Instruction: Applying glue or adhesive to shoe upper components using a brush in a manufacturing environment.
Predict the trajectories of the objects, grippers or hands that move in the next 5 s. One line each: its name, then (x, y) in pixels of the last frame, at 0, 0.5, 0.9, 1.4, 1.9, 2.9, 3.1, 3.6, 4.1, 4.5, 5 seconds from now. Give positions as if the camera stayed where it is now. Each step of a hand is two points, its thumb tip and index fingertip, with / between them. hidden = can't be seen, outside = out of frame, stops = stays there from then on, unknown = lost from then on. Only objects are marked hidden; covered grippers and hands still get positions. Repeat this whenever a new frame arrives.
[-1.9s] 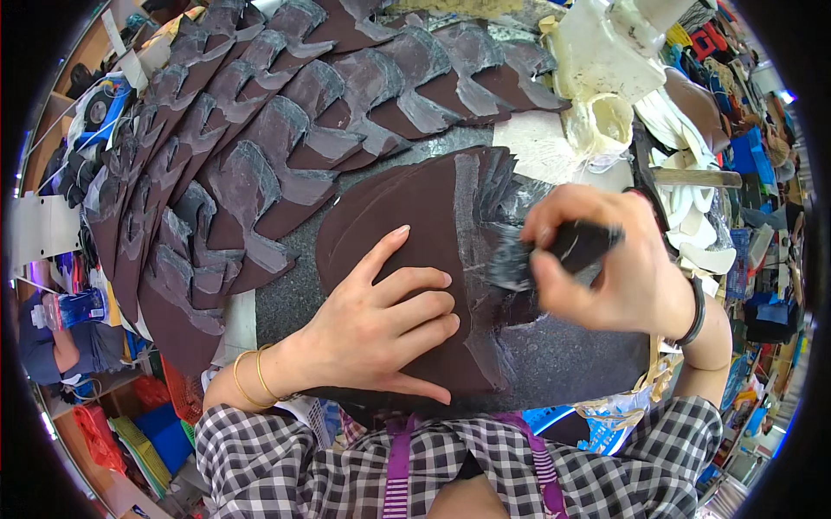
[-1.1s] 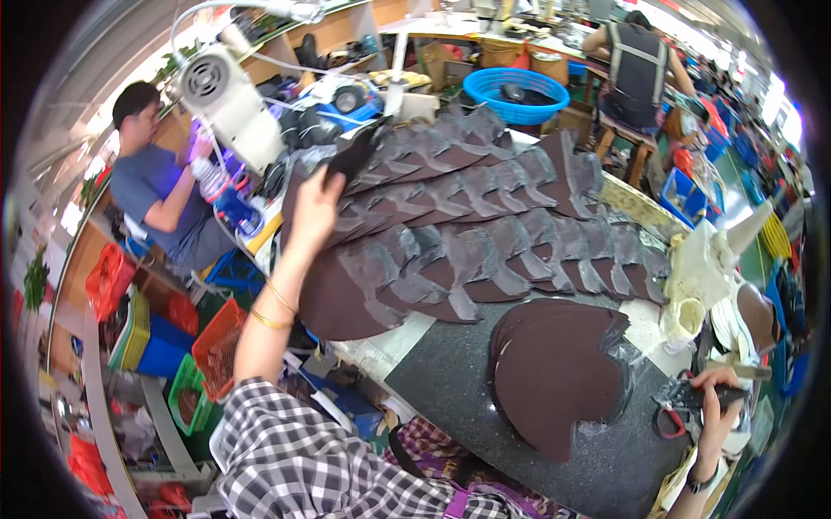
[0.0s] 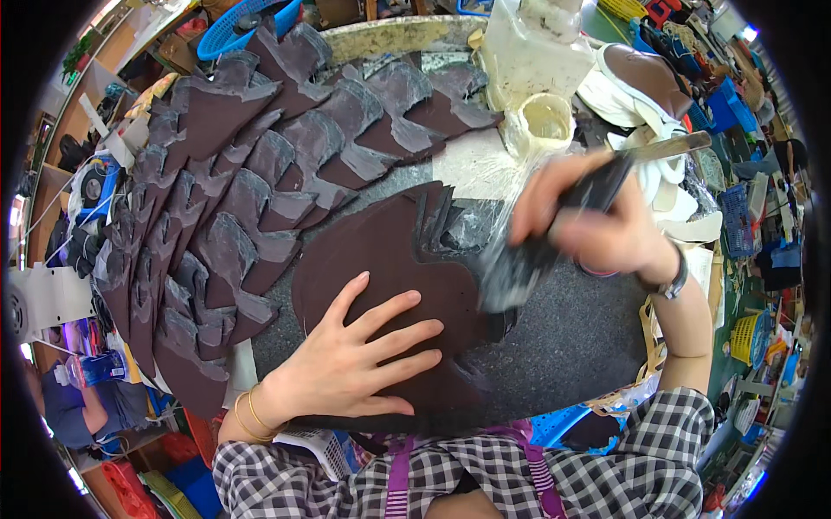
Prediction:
black glue brush: (558, 227) (566, 370) (544, 378) (509, 351) (481, 180) (596, 101) (571, 83) (520, 214) (561, 353) (535, 386) (459, 162)
brown shoe upper piece: (390, 292) (390, 292) (390, 292) (390, 292) (390, 292) (188, 170) (189, 124) (198, 152) stops
left hand: (409, 411)/(432, 357) (411, 410)/(432, 358) (415, 402)/(414, 347) (417, 407)/(418, 352) unknown
right hand: (553, 228)/(548, 225) (557, 398)/(575, 373) (529, 400)/(552, 369) (510, 368)/(497, 347) (457, 188)/(464, 176) (574, 84)/(589, 104) (551, 72)/(584, 86) (521, 212)/(516, 218) (553, 374)/(564, 358) (525, 394)/(532, 370) (452, 167)/(451, 159)

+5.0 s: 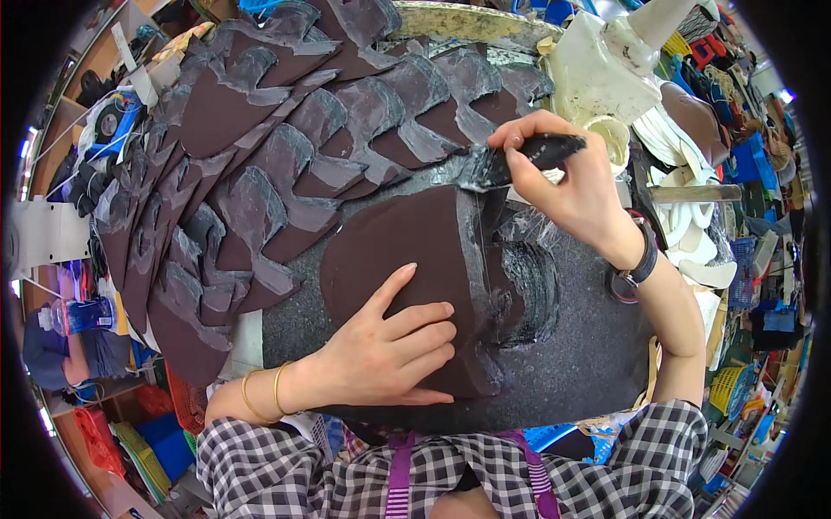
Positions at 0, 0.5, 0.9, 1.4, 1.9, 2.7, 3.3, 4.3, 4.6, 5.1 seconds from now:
black glue brush: (519, 160) (549, 255) (609, 241) (650, 130) (587, 235) (609, 387) (542, 318) (551, 359) (630, 381) (639, 257)
brown shoe upper piece: (422, 279) (422, 279) (414, 277) (158, 159) (177, 140) stops
brown shoe upper piece: hidden hidden hidden (415, 272) (415, 272) (415, 272) (415, 272) (415, 272) (414, 277) (126, 204)
left hand: (447, 395)/(439, 353) (447, 390)/(442, 346) (418, 359)/(440, 335) (146, 155)/(154, 117) (426, 392)/(455, 346) (428, 385)/(451, 332) (435, 388)/(450, 335) (435, 383)/(447, 331) (426, 354)/(439, 325) (119, 201)/(121, 165)
right hand: (512, 163)/(512, 155) (557, 246)/(549, 238) (606, 239)/(597, 231) (635, 118)/(643, 138) (591, 190)/(587, 206) (591, 398)/(612, 377) (542, 310)/(539, 289) (546, 368)/(542, 349) (630, 398)/(634, 370) (656, 232)/(646, 241)

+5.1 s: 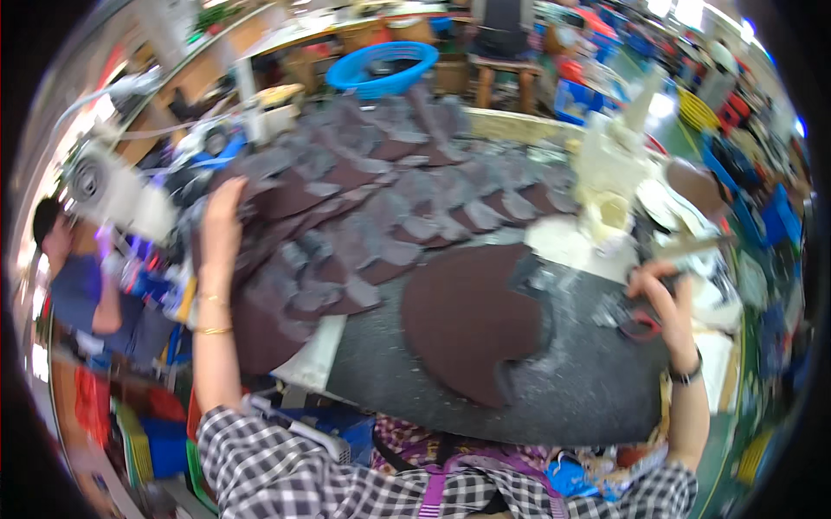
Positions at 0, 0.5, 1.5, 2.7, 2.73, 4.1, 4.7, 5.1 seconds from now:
black glue brush: (636, 296) (625, 203) (543, 358) (556, 316) (566, 304) (616, 249) (560, 384) (540, 391)
brown shoe upper piece: (236, 211) (265, 193) stops
brown shoe upper piece: (470, 318) (470, 318) (470, 318) (470, 318) (466, 316) (227, 228) stops
left hand: (232, 206)/(242, 179) (454, 408)/(493, 364) (472, 405)/(476, 355) (471, 400)/(480, 359) (465, 395)/(478, 359) (454, 403)/(492, 365) (457, 402)/(490, 364) (466, 397)/(482, 354)
right hand: (646, 273)/(642, 284) (613, 188)/(621, 206) (537, 386)/(550, 363) (568, 323)/(559, 306) (577, 309)/(570, 295) (609, 218)/(606, 233) (559, 408)/(572, 389) (537, 401)/(545, 379)

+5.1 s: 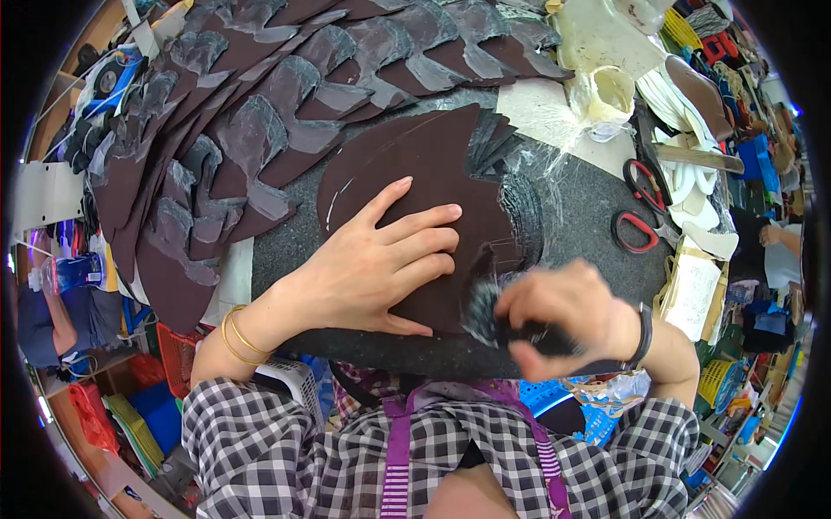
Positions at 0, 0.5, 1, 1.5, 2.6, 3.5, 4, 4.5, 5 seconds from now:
black glue brush: (526, 327) (513, 132) (567, 203) (644, 153) (631, 93) (597, 316) (541, 248) (498, 105) (570, 182)
brown shoe upper piece: (413, 208) (413, 208) (413, 208) (313, 89) (156, 63) stops
left hand: (426, 324)/(441, 269) (424, 336)/(440, 277) (429, 329)/(445, 268) (260, 129)/(272, 129) (417, 337)/(453, 284) (425, 328)/(442, 272) (431, 328)/(434, 272) (432, 336)/(434, 278) (419, 312)/(433, 273)
right hand: (522, 338)/(534, 311) (515, 136)/(511, 119) (554, 198)/(550, 183) (652, 134)/(648, 144) (613, 69)/(625, 105) (576, 328)/(596, 302) (557, 266)/(559, 237) (490, 114)/(502, 107) (580, 171)/(570, 161)

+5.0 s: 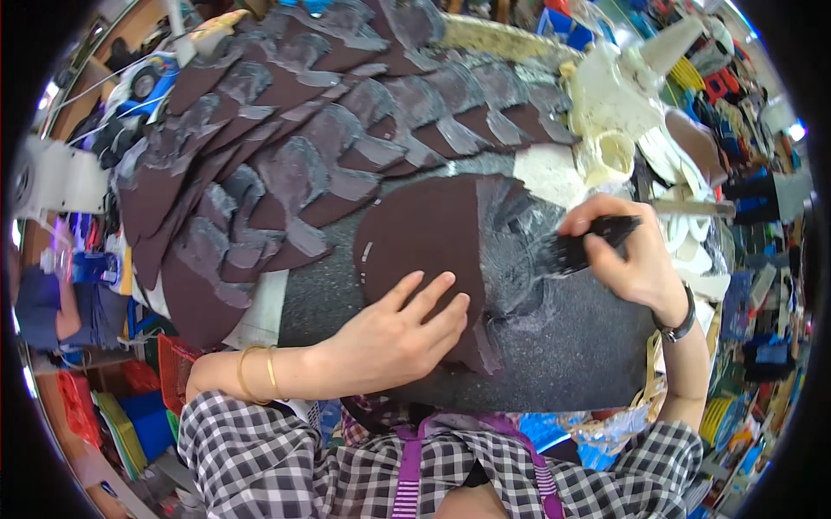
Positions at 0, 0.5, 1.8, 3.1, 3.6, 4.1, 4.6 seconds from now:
black glue brush: (582, 245) (644, 161) (547, 350) (529, 249) (559, 236) (625, 148) (643, 140)
brown shoe upper piece: (441, 259) (142, 115) (193, 93) stops
brown shoe upper piece: hidden (443, 260) (443, 260) (443, 260) (443, 260) (422, 211) (162, 163)
left hand: (442, 352)/(458, 318) (140, 135)/(143, 108) (442, 370)/(463, 316) (451, 382)/(448, 320) (454, 371)/(454, 311) (354, 212)/(334, 229) (303, 248)/(320, 171)
right hand: (591, 236)/(583, 227) (638, 144)/(646, 160) (545, 365)/(557, 348) (514, 250)/(533, 233) (557, 239)/(545, 218) (621, 128)/(629, 148) (636, 112)/(642, 144)

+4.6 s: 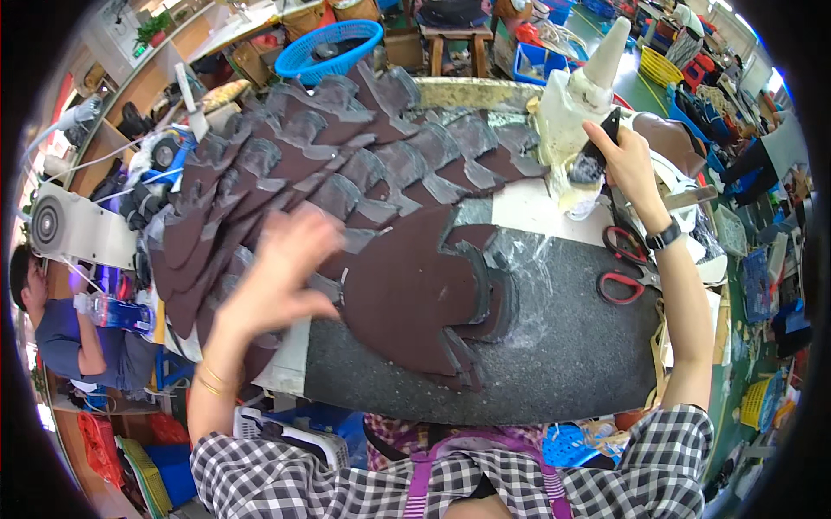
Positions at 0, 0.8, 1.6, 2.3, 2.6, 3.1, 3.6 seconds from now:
black glue brush: (597, 149) (542, 292) (503, 320) (485, 202) (518, 260) (497, 279) (550, 351)
brown shoe upper piece: (409, 288) (409, 288) (409, 288) (409, 288) (409, 288) (409, 288) (417, 263)
left hand: (315, 299)/(322, 234) (422, 388)/(457, 335) (435, 371)/(445, 322) (440, 381)/(443, 327) (440, 383)/(442, 329) (432, 374)/(446, 320) (409, 260)/(422, 277)
right hand: (583, 126)/(599, 153) (540, 291)/(541, 285) (502, 346)/(506, 322) (477, 204)/(484, 199) (504, 265)/(512, 255) (499, 278)/(498, 267) (540, 355)/(513, 322)

